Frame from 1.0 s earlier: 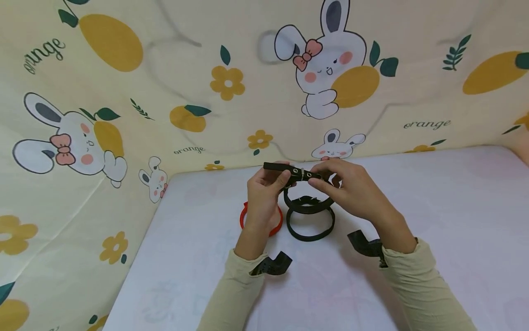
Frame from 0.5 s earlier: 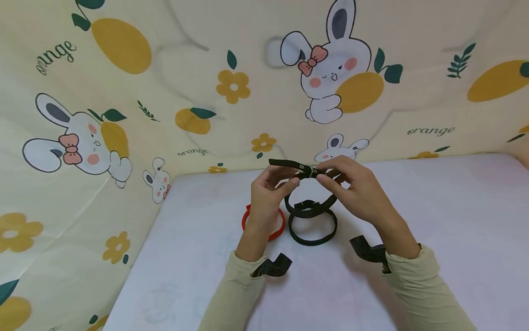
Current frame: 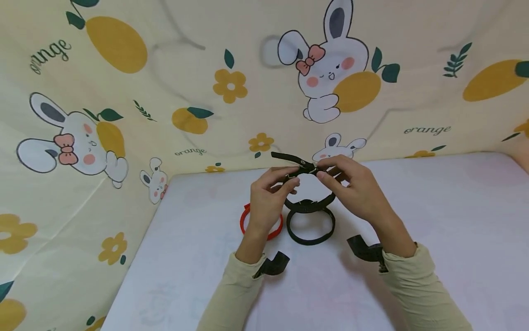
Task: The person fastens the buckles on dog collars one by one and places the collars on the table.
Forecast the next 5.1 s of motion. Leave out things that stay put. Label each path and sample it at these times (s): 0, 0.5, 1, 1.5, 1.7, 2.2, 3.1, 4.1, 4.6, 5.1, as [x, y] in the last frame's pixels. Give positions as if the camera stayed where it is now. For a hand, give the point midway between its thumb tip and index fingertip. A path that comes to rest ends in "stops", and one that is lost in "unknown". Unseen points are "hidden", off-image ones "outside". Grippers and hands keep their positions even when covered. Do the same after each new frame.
left hand: [304, 174] [302, 172] [292, 169] [301, 177] [304, 179] [303, 178] [302, 174] [288, 167] [286, 167] [298, 176]
right hand: [322, 171] [321, 172] [326, 169] [317, 172] [316, 173] [316, 177] [310, 177] [325, 172] [327, 169] [336, 165]

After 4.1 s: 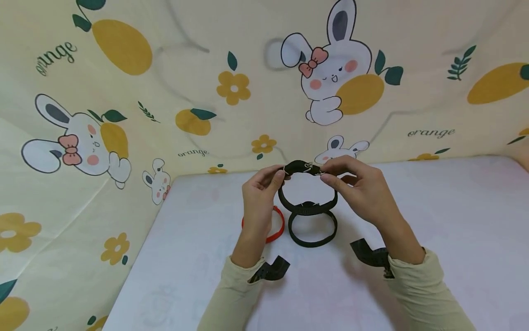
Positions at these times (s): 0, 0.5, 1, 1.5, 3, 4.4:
black buckled dog collar: [308, 188] [309, 188] [322, 191] [317, 191] [334, 186] [360, 197]
left hand: [290, 169] [288, 169] [300, 178] [294, 177] [316, 185] [346, 194]
right hand: [327, 174] [329, 171] [339, 168] [338, 189] [355, 187] [380, 198]

